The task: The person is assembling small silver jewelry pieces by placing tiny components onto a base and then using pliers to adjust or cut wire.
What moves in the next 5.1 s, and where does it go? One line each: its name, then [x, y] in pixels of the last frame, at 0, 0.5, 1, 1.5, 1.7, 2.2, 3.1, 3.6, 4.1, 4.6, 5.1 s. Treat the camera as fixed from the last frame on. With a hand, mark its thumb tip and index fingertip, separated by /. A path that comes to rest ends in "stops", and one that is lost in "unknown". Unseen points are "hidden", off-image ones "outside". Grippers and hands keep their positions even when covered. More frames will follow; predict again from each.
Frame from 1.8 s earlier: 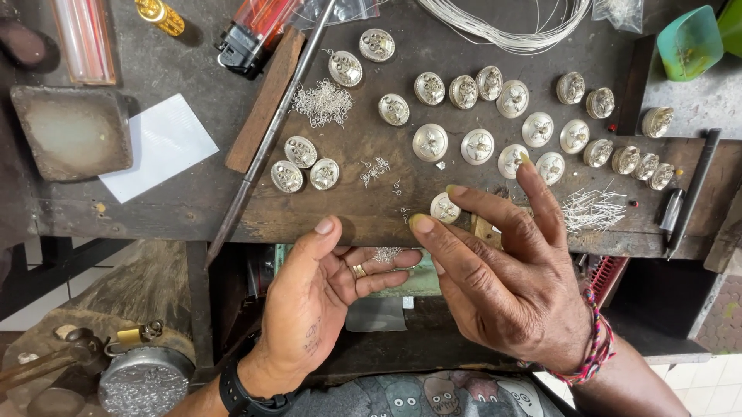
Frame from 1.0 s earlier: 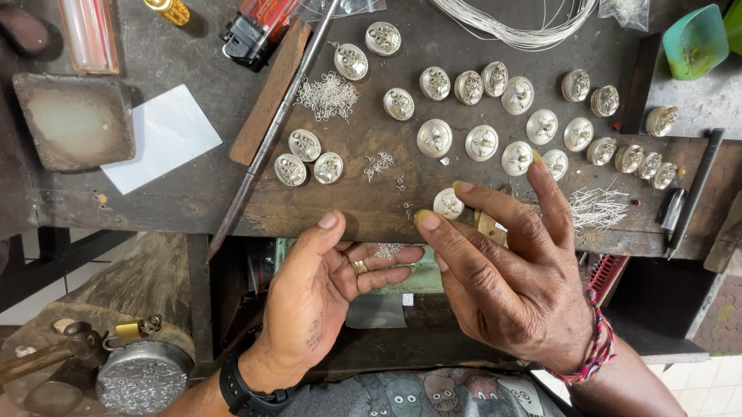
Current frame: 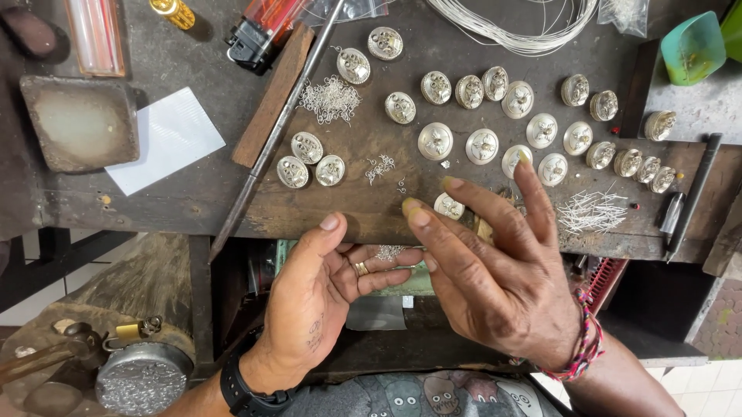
left hand: [338, 219]/[394, 211] [338, 220]/[378, 218] [338, 222]/[355, 256] [338, 222]/[371, 223] [336, 225]/[381, 214] [336, 224]/[343, 247] [337, 225]/[338, 260] [338, 225]/[333, 265] [333, 222]/[379, 227] [334, 222]/[354, 249] [335, 221]/[332, 260]
right hand: [436, 245]/[420, 218] [430, 264]/[413, 238] [428, 246]/[422, 202] [418, 283]/[403, 250] [419, 288]/[410, 264] [393, 249]/[380, 210] [411, 234]/[390, 203] [423, 231]/[397, 198] [445, 232]/[414, 199] [438, 241]/[411, 208] [441, 239]/[415, 207]

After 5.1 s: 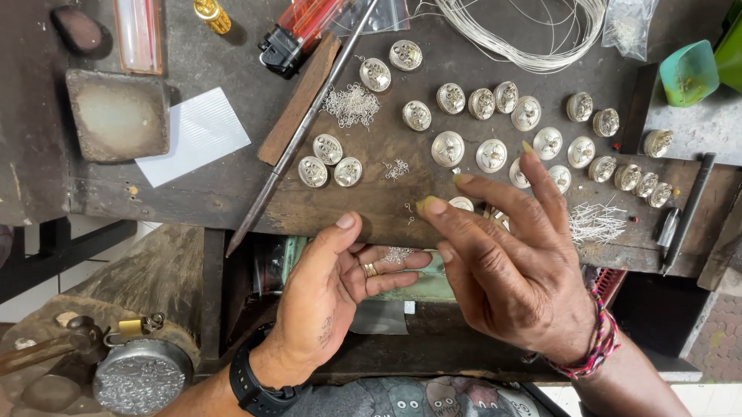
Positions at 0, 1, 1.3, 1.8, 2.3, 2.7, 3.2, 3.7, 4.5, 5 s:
left hand: [353, 219]/[348, 256] [352, 218]/[399, 208] [355, 217]/[374, 246] [357, 219]/[402, 224] [355, 217]/[402, 217] [355, 218]/[396, 223] [353, 219]/[403, 209] [355, 222]/[384, 244] [353, 222]/[363, 249] [356, 219]/[349, 257]
right hand: [456, 237]/[432, 206] [450, 249]/[428, 223] [445, 243]/[418, 212] [450, 250]/[429, 220] [458, 251]/[437, 226] [458, 260]/[440, 232] [451, 259]/[433, 233] [449, 236]/[444, 194] [430, 221]/[404, 185] [461, 228]/[438, 193]

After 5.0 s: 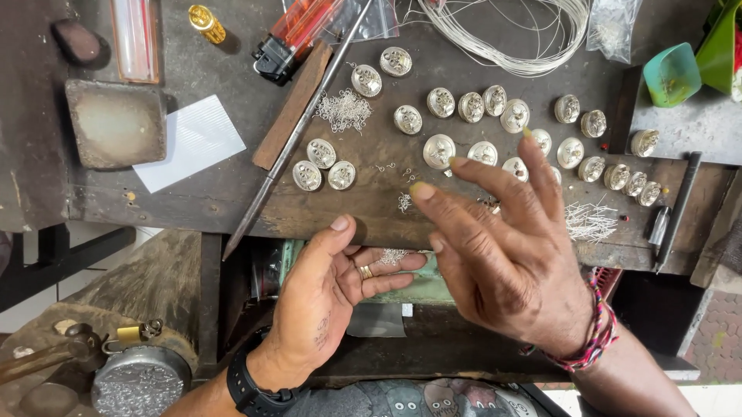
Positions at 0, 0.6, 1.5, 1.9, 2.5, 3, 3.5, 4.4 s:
left hand: [349, 219]/[342, 257] [348, 220]/[344, 257] [345, 220]/[374, 234] [347, 220]/[380, 234] [345, 221]/[361, 233] [346, 220]/[376, 231] [345, 219]/[384, 217] [346, 219]/[393, 219]
right hand: [451, 226]/[427, 192] [439, 237]/[415, 207] [446, 242]/[421, 219] [457, 241]/[430, 213] [444, 274]/[412, 246] [438, 251]/[413, 224] [436, 277]/[413, 258] [445, 241]/[433, 203]

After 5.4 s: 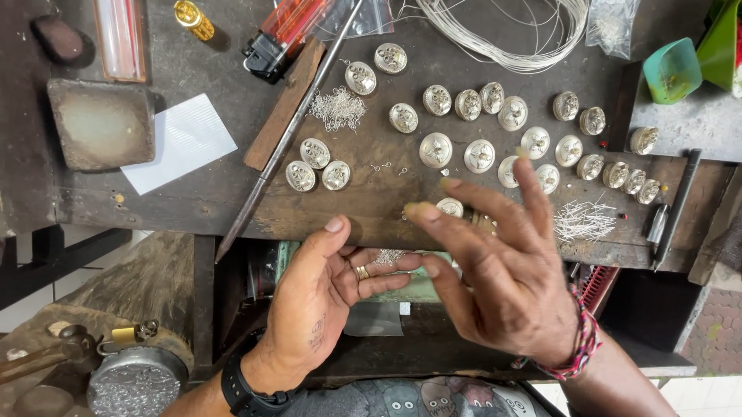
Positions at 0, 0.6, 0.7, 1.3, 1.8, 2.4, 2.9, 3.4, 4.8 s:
left hand: [342, 219]/[386, 223] [344, 220]/[365, 246] [343, 220]/[381, 222] [341, 222]/[368, 229] [343, 222]/[380, 238] [341, 219]/[368, 242] [343, 219]/[384, 223] [343, 221]/[379, 233] [339, 222]/[392, 224]
right hand: [428, 253]/[431, 219] [445, 242]/[432, 208] [439, 247]/[421, 218] [431, 261]/[409, 233] [432, 245]/[424, 210] [432, 250]/[417, 219] [449, 243]/[433, 211] [450, 241]/[433, 212] [418, 223]/[411, 171]

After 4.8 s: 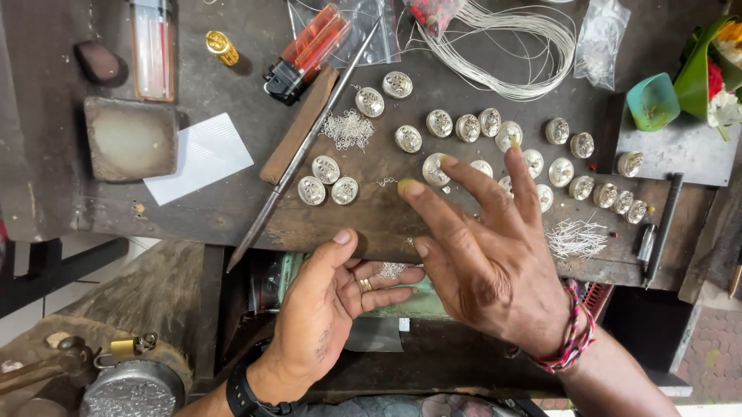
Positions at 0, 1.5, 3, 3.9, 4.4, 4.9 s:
bunch of tiny silver wire loops: [391, 270] [431, 365] hidden hidden hidden hidden
left hand: [348, 234]/[397, 237] [451, 350]/[451, 326] [377, 123]/[392, 134] [416, 136]/[431, 118] [450, 105]/[468, 74] [500, 119]/[506, 76]
right hand: [423, 235]/[418, 186] [610, 383]/[634, 359] [607, 369]/[652, 342] [658, 376]/[664, 331] [639, 388]/[635, 349] [598, 408]/[633, 400]

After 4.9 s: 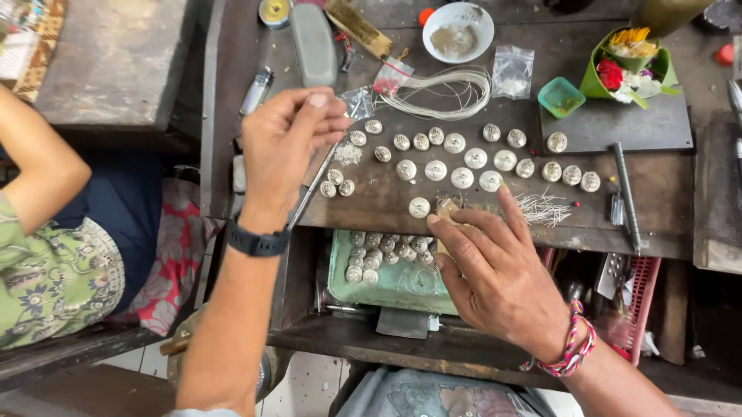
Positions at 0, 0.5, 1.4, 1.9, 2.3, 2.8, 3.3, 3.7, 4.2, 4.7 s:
left hand: [324, 101]/[333, 91] [252, 195]/[308, 167] [281, 239]/[348, 239] [250, 231]/[307, 245] [323, 198]/[365, 195] [423, 212]/[424, 224] [288, 146]/[307, 137] [343, 154]/[349, 141] [359, 160]/[361, 150] [351, 164]/[370, 150]
right hand: [443, 252]/[432, 223] [431, 267]/[421, 244] [448, 255]/[457, 221] [441, 243]/[450, 214] [452, 245]/[450, 220] [467, 238]/[458, 214] [399, 264]/[398, 246] [398, 256]/[396, 247] [394, 251]/[397, 251] [397, 250]/[398, 248]

